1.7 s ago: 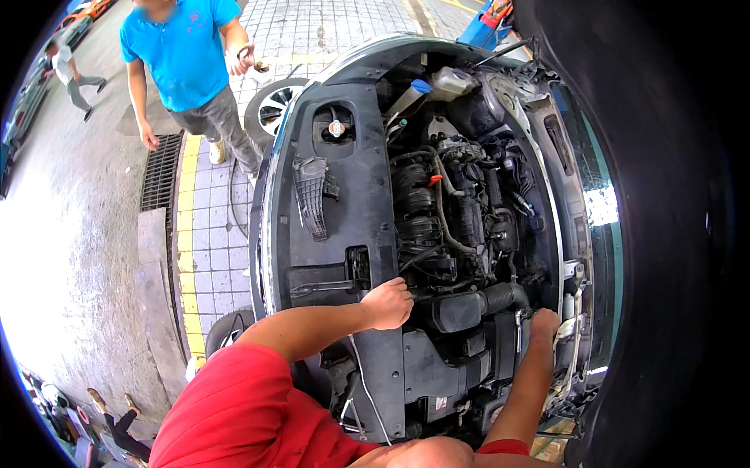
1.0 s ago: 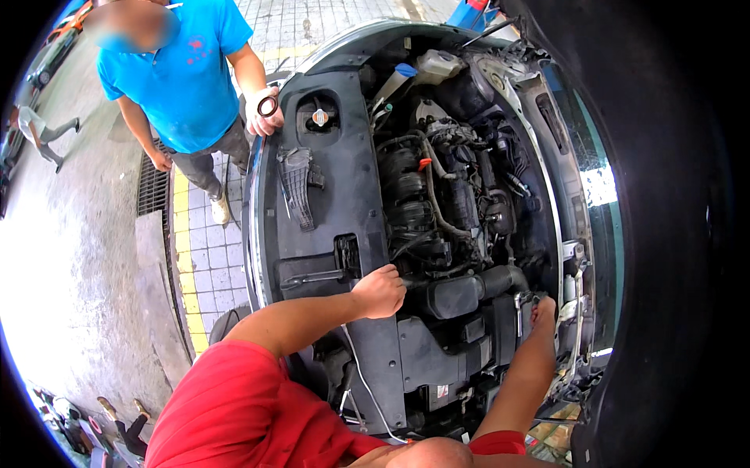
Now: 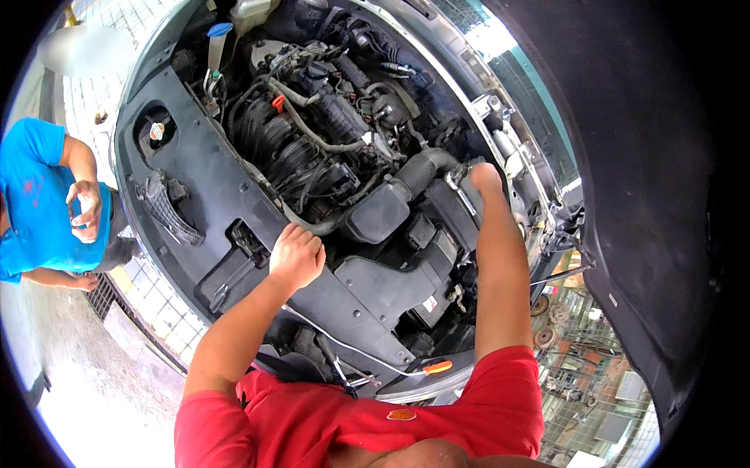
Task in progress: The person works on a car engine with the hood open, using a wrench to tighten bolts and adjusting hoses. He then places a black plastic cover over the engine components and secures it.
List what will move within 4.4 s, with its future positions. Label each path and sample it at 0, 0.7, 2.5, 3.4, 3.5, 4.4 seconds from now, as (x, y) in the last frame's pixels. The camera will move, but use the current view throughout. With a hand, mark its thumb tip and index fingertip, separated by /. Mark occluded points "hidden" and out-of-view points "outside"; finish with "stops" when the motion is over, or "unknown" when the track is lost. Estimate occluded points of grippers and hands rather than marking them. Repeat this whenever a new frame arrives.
left hand: (320, 244)/(313, 248) (325, 246)/(318, 250) (341, 244)/(333, 245) (328, 244)/(319, 245) stops
right hand: (474, 166)/(474, 173) (477, 169)/(482, 180) (506, 174)/(503, 183) (475, 159)/(481, 162) (473, 162)/(478, 165) (481, 165)/(484, 169)

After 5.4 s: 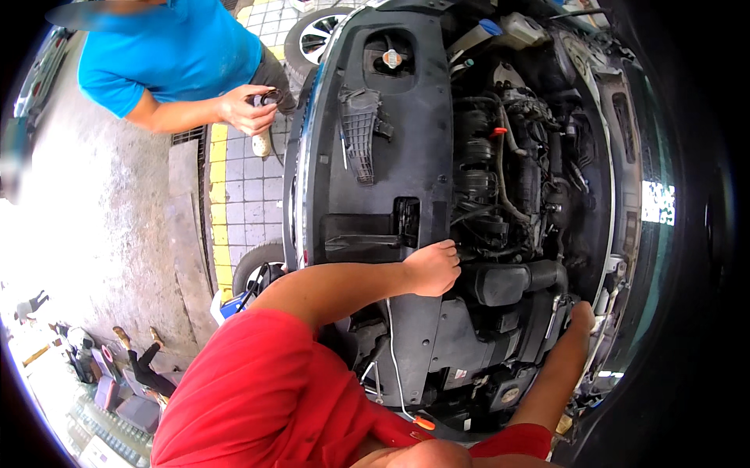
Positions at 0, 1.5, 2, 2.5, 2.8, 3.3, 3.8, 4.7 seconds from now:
black-handled metal hand tool: hidden (391, 411) (390, 414) (320, 402) (308, 325) (329, 141) (347, 144) (350, 187)
left hand: (456, 284)/(449, 277) (322, 353)/(334, 350) (303, 369)/(309, 363) (322, 379)/(324, 373) (318, 313)/(323, 310) (337, 155)/(341, 129) (354, 171)/(357, 144) (345, 249)/(353, 241)
right hand: (577, 320)/(578, 321) (375, 406)/(382, 400) (376, 405)/(390, 400) (307, 406)/(325, 394) (321, 405)/(330, 394) (314, 400)/(324, 392) (312, 399)/(321, 393) (377, 421)/(383, 416)

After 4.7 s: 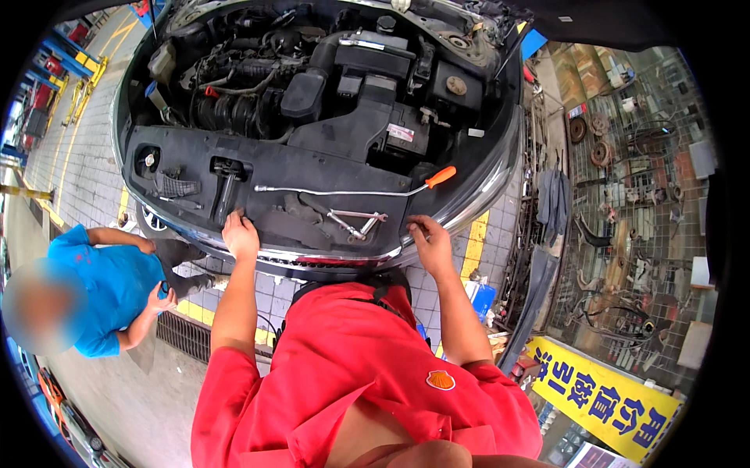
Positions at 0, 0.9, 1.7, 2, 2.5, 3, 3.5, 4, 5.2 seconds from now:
white cigarette: hidden hidden hidden hidden hidden (132, 258) (132, 258) (132, 258) (287, 229)
left hand: (243, 218)/(241, 211) (242, 217)/(238, 220) (243, 219)/(239, 221) (243, 217)/(239, 220) (245, 217)/(241, 220) (246, 217)/(242, 219) (249, 214)/(245, 216) (249, 215)/(247, 217) (292, 234)/(285, 227)
right hand: (413, 226)/(411, 219) (456, 164)/(456, 161) stops

